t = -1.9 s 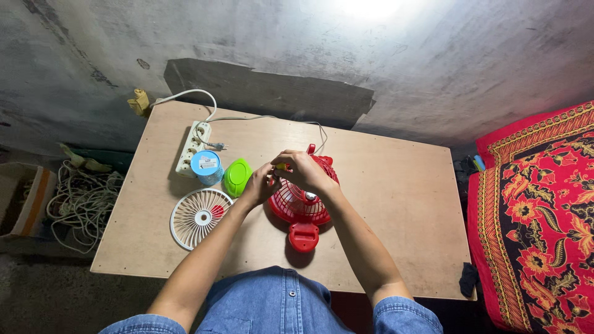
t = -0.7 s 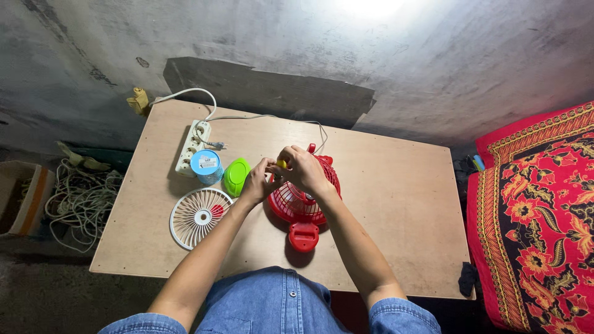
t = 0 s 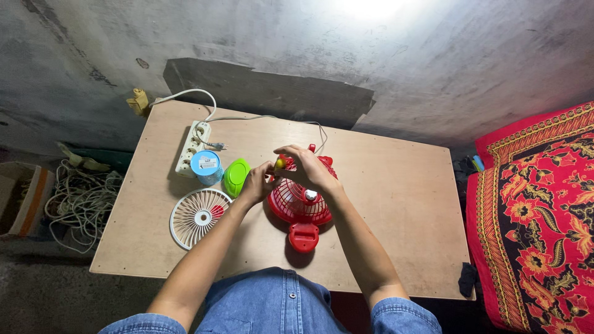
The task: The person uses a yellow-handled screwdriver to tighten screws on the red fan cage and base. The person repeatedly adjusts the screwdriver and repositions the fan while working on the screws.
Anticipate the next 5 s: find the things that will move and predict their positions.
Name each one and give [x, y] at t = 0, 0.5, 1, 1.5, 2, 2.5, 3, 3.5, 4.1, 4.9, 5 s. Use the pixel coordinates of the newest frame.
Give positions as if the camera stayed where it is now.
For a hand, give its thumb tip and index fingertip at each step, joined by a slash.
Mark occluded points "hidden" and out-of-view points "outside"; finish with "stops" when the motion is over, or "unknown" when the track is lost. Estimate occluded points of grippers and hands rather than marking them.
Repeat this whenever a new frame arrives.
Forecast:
right hand: [278, 174]/[275, 151] [276, 170]/[280, 152] [274, 169]/[280, 155] [275, 168]/[283, 160] [277, 170]/[283, 159] [277, 169]/[282, 159] [276, 169]/[282, 160] [278, 170]/[280, 159] [276, 169]/[286, 160] [279, 171]/[275, 154] [278, 171]/[274, 161]

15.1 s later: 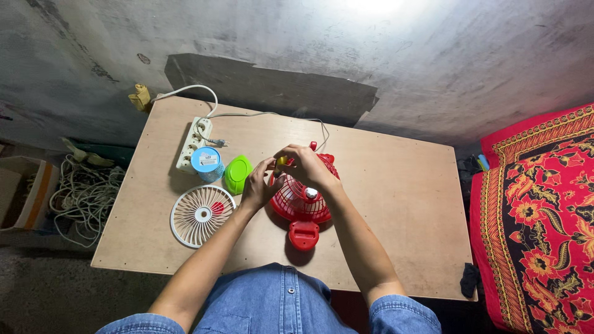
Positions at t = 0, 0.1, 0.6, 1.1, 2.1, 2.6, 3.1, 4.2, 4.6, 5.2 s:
left hand: [283, 176]/[273, 159] [284, 178]/[270, 155] [282, 177]/[278, 162] [282, 179]/[280, 171] [283, 176]/[279, 169] [285, 179]/[277, 170] [287, 181]/[277, 165] [282, 176]/[278, 168] [287, 179]/[274, 158] [285, 177]/[273, 162]

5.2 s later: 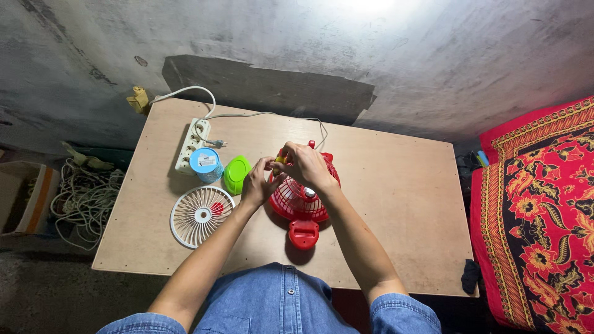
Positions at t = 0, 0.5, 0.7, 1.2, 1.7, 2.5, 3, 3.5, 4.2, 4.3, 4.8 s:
right hand: [275, 167]/[285, 156] [277, 169]/[285, 156] [278, 173]/[274, 149] [276, 172]/[272, 151] [274, 165]/[279, 152] [276, 165]/[273, 154] [275, 168]/[273, 154] [274, 166]/[273, 156] [273, 167]/[285, 158] stops

